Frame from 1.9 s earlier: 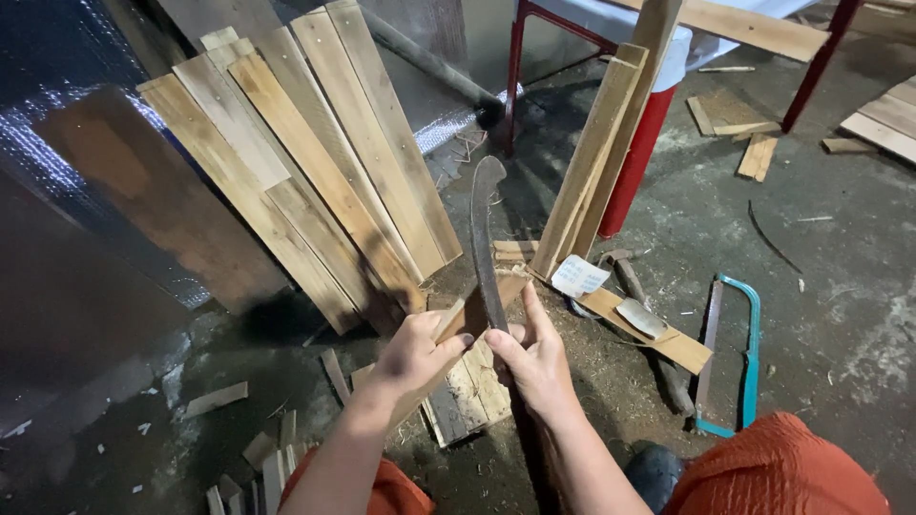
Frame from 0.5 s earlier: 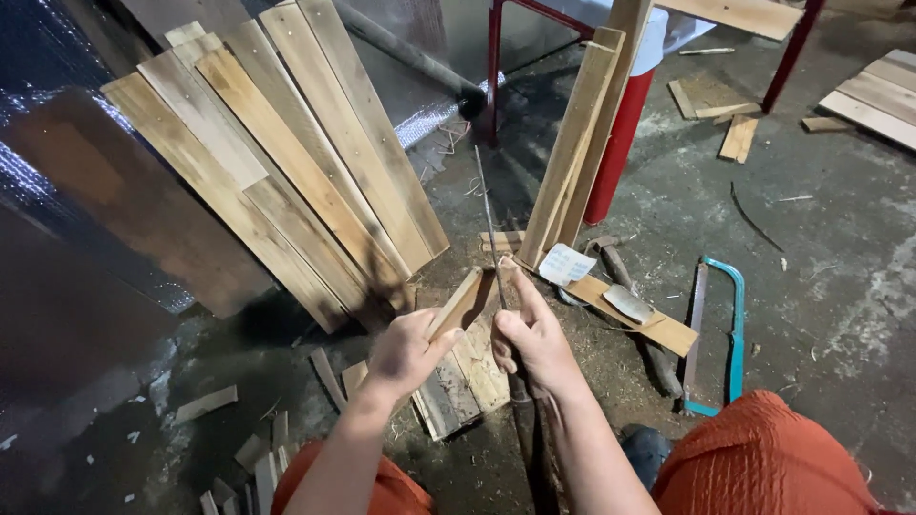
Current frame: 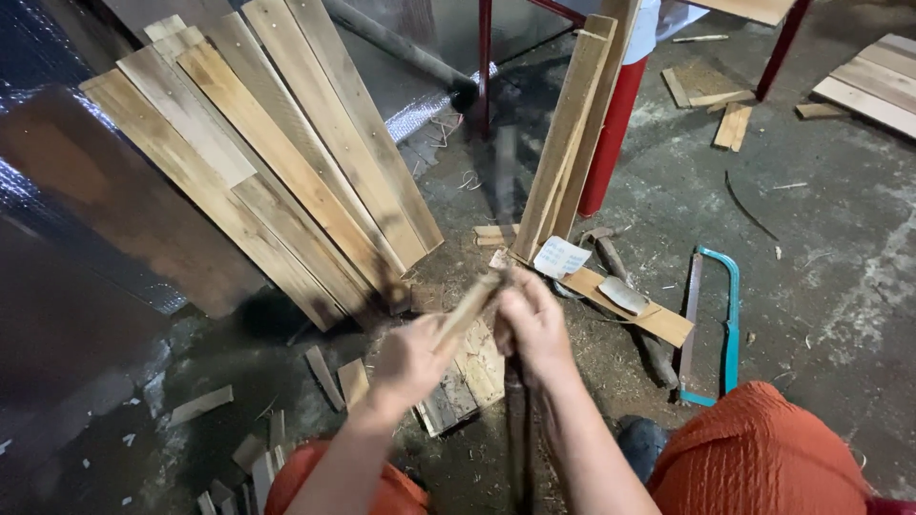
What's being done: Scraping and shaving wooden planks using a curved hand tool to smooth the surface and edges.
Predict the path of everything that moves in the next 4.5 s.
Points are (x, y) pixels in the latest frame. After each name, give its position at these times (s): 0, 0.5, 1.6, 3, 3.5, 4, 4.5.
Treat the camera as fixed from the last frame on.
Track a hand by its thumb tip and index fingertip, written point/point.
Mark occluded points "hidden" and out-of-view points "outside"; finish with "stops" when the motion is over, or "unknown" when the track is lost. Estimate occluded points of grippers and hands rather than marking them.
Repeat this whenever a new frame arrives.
curved billhook knife: (508, 293) (486, 302) (502, 287) (537, 281) (493, 304) stops
long wooden plank: (404, 375) (400, 370) (412, 369) (417, 382) (404, 393) (414, 389) (418, 394)
left hand: (456, 333)/(454, 327) (450, 332)/(444, 326) (457, 331)/(450, 333) (468, 341)/(462, 341) (459, 340)/(457, 340) (462, 342)/(459, 338) (471, 345)/(467, 344)
right hand: (501, 299)/(508, 266) (484, 314)/(506, 269) (496, 297)/(505, 267) (531, 279)/(541, 248) (472, 321)/(513, 251) (470, 313)/(506, 263) (471, 307)/(511, 271)

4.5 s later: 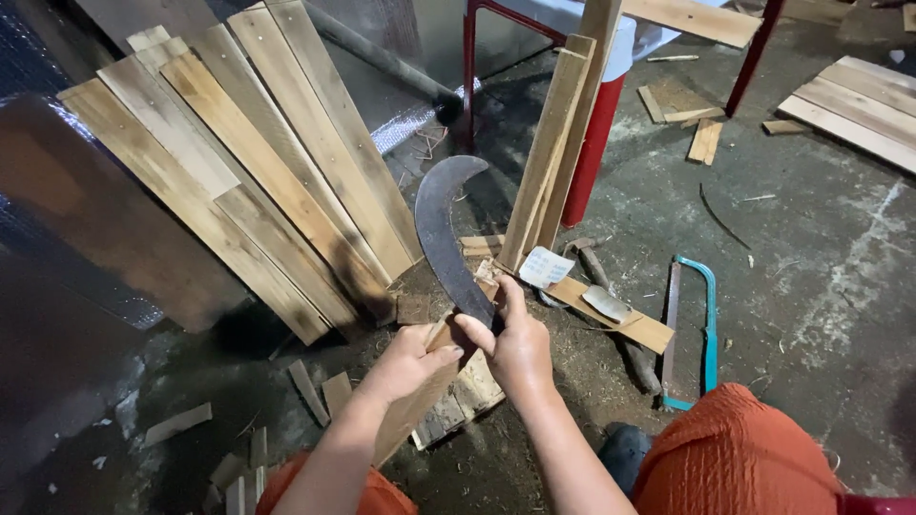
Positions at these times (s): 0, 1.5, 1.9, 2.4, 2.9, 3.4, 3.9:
curved billhook knife: (481, 309) (507, 291) (517, 303) (522, 291) (530, 349) (472, 448) (485, 435)
long wooden plank: (406, 408) (397, 416) (374, 407) (234, 388) outside outside (339, 504)
left hand: (458, 356)/(454, 355) (461, 372)/(458, 360) (446, 358)/(441, 342) (388, 341)/(404, 287) (396, 454)/(348, 384) (426, 442)/(373, 387) (437, 408)/(434, 376)
right hand: (457, 319)/(495, 282) (510, 292)/(499, 274) (526, 294)/(495, 283) (527, 275)/(507, 240) (516, 320)/(514, 316) (467, 475)/(469, 403) (471, 464)/(478, 384)

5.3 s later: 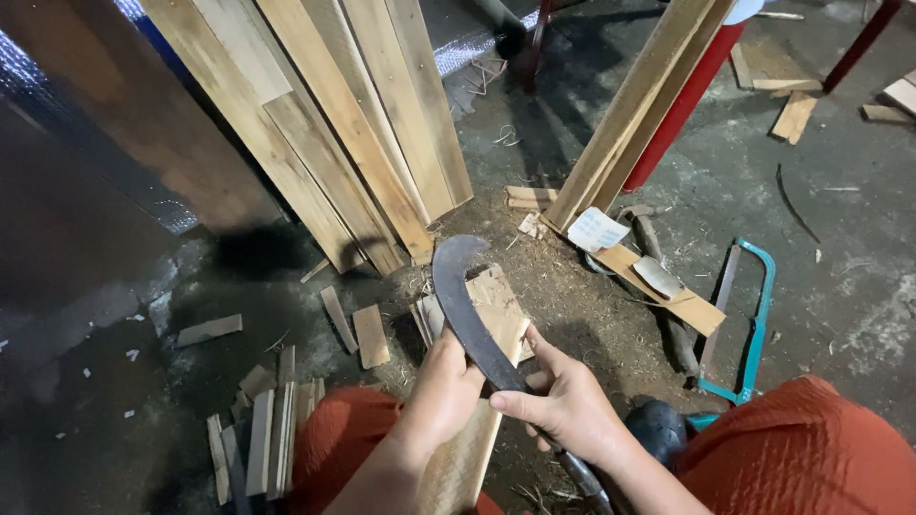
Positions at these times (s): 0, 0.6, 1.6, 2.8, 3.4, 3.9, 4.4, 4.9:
curved billhook knife: (505, 379) (517, 383) (517, 383) (518, 384) (518, 382) (530, 368) (521, 393) (528, 373)
long wooden plank: (452, 479) (452, 476) (458, 488) (459, 492) (464, 495) (469, 495) (451, 491) (455, 499)
left hand: (476, 365)/(482, 328) (483, 359)/(493, 332) (490, 363)/(486, 333) (488, 369)/(486, 342) (488, 379)/(480, 349) (493, 380)/(494, 341) (496, 393)/(505, 375) (493, 404)/(506, 391)
right hand: (496, 399)/(530, 330) (500, 403)/(534, 330) (512, 398)/(532, 324) (516, 395)/(526, 339) (511, 393)/(524, 344) (532, 374)/(524, 367) (512, 407)/(521, 347) (524, 378)/(517, 365)

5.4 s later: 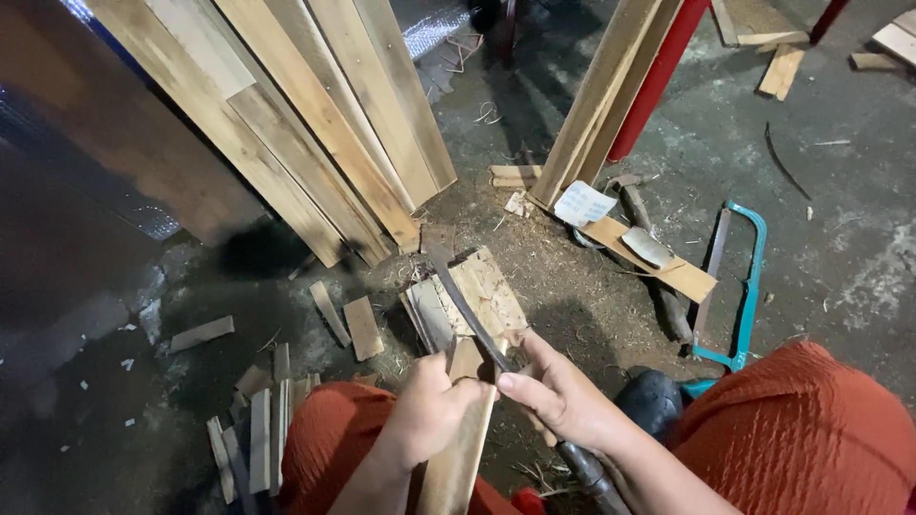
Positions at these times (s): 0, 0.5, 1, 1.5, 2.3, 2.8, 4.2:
curved billhook knife: (502, 365) (523, 340) (557, 349) (616, 332) (526, 370) (529, 369) (521, 369)
long wooden plank: (448, 484) (468, 483) (475, 434) (401, 425) (317, 460) (322, 454) (317, 480)
left hand: (475, 389)/(487, 380) (501, 401)/(494, 400) (498, 398)/(521, 379) (504, 362)/(503, 369) (491, 343)/(487, 346) (486, 344)/(490, 339) (496, 336)/(491, 321)
right hand: (501, 376)/(493, 350) (519, 353)/(519, 355) (555, 365)/(553, 307) (632, 353)/(585, 281) (510, 399)/(520, 296) (514, 395)/(530, 293) (511, 393)/(516, 294)

